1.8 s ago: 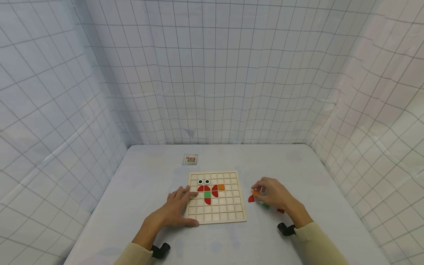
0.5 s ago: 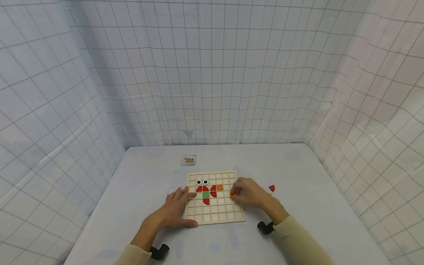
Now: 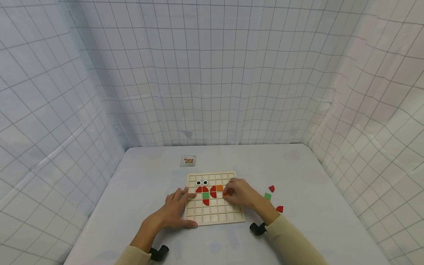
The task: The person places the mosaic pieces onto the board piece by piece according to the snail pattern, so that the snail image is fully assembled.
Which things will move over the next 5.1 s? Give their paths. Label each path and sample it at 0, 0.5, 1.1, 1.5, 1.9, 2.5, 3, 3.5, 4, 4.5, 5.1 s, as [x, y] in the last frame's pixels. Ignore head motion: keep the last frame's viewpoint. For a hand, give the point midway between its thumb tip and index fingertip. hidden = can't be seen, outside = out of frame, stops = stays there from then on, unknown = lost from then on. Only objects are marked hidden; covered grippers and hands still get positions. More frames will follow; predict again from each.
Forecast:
right hand: [218, 197] [216, 196] [216, 196] [215, 195] [214, 195] [214, 196] [218, 195] [232, 194] [239, 200] stops

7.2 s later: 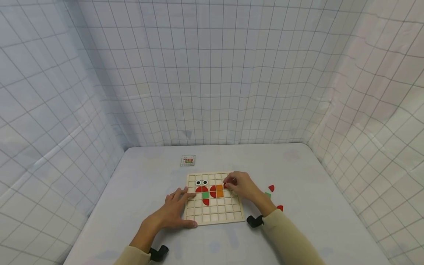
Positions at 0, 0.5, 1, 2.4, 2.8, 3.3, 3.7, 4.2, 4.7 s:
right hand: [219, 184] [218, 185] [218, 185] [219, 184] [226, 184] [243, 183] [256, 185] [261, 189] [260, 189]

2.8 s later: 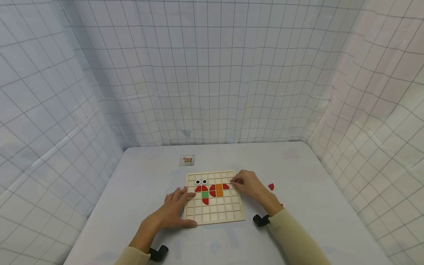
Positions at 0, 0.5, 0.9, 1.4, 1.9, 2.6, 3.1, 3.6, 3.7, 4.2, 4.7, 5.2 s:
red quarter-circle mosaic tile: [271, 186] [271, 186] [271, 186] [271, 186] [271, 186] [270, 185] [266, 183] [262, 182] [262, 182] [257, 182] [251, 184] [244, 186]
right hand: [225, 183] [243, 183] [255, 184] [260, 188] [260, 188] [260, 187] [258, 185] [254, 185] [253, 184] [249, 185] [242, 186] [235, 188]

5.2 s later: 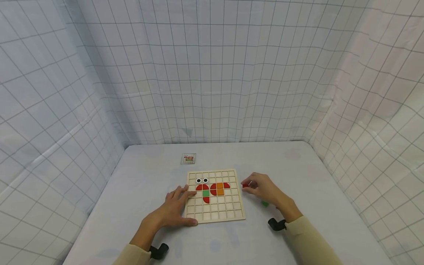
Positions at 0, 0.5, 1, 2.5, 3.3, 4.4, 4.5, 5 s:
red quarter-circle mosaic tile: [244, 185] [238, 187] [232, 190] [228, 192] stops
right hand: [235, 187] [229, 190] [223, 194] [222, 192] [221, 192] [235, 189] [238, 189] [250, 193]

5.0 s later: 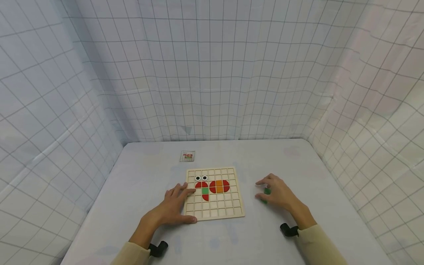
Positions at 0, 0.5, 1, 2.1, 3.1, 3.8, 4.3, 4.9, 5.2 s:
green square mosaic tile: [267, 191] [267, 191] [268, 191] [263, 189] [230, 196] [215, 198] stops
right hand: [249, 191] [257, 193] [259, 193] [256, 188] [224, 196] [209, 200] stops

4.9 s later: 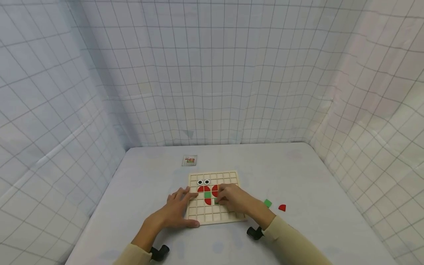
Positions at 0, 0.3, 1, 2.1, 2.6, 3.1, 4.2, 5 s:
green square mosaic tile: [268, 203] [268, 203] [268, 203] [268, 203] [268, 203] [266, 205] [261, 204] [250, 201]
right hand: [210, 203] [208, 203] [214, 203] [249, 202] [259, 205] [259, 205] [255, 205] [246, 202]

